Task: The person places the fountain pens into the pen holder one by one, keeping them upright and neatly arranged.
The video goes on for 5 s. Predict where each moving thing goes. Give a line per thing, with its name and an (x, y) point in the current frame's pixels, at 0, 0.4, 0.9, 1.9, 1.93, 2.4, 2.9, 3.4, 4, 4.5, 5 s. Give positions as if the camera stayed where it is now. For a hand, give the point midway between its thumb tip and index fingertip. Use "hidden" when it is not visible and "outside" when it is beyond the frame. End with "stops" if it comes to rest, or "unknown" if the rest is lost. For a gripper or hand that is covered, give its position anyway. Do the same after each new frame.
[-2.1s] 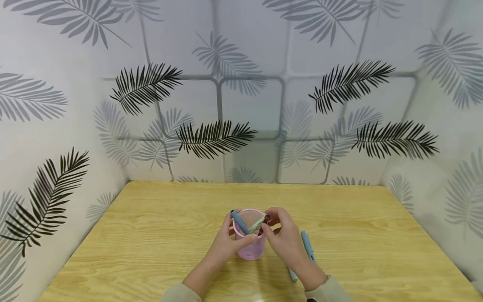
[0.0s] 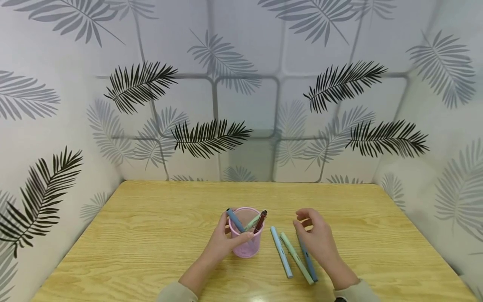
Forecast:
dark blue fountain pen: (308, 258) (308, 258) (308, 258) (304, 255) (304, 254) (305, 253) (306, 252) (308, 247) (305, 242) (297, 233) (281, 223)
right hand: (292, 213) (295, 216) (298, 222) (299, 234) (299, 234) (298, 237) (301, 238) (302, 232) (300, 227) (293, 221) (282, 215)

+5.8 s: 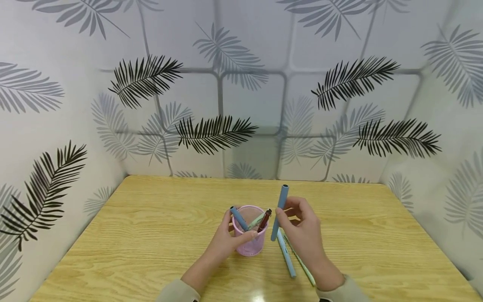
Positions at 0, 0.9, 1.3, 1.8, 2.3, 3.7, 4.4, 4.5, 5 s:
dark blue fountain pen: (279, 213) (253, 210) (246, 214) (239, 220) stops
right hand: (277, 202) (252, 202) (245, 207) (242, 215) (245, 215) (275, 218) (284, 222) (285, 223) (289, 231)

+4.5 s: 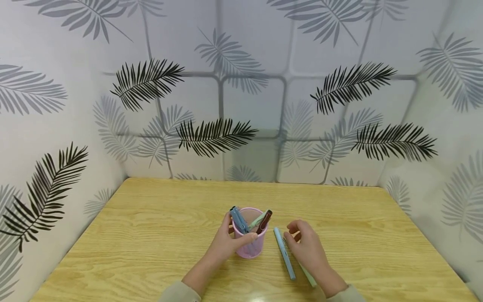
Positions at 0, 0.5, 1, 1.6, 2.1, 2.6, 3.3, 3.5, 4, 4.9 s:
pale green fountain pen: (303, 268) (303, 268) (300, 261) (300, 259) (302, 256) (302, 250) (298, 236) (295, 230) (289, 229) (274, 218)
right hand: (284, 225) (288, 233) (289, 239) (288, 240) (292, 236) (291, 230) (290, 223) (289, 221) (284, 216) (273, 207)

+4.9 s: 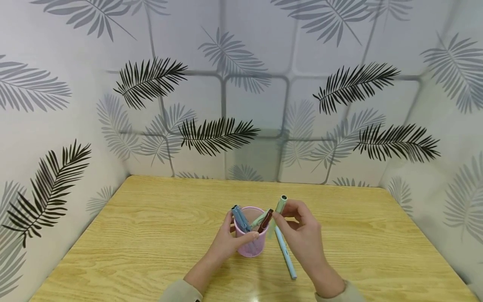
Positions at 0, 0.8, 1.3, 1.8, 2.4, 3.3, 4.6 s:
pale green fountain pen: (276, 216) (265, 221) (263, 221) (262, 219) stops
right hand: (275, 206) (266, 211) (263, 214) (264, 216) (269, 216) (278, 218) (279, 229)

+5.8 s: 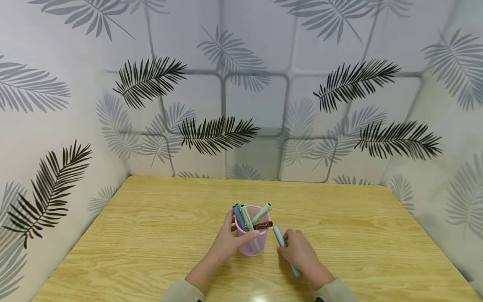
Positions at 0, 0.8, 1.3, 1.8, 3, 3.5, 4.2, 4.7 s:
light blue fountain pen: (287, 252) (287, 250) (288, 250) (288, 249) (289, 242) (290, 234) (286, 225) (280, 220)
right hand: (279, 238) (282, 236) (282, 236) (282, 232) (283, 226) (284, 221) (282, 214) (280, 210)

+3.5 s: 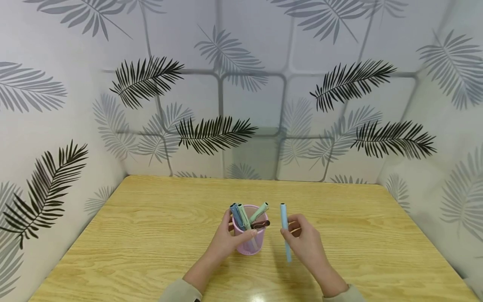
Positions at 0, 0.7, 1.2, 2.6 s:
light blue fountain pen: (286, 232) (282, 223) (277, 218) (257, 228)
right hand: (281, 220) (279, 213) (277, 209) (265, 218)

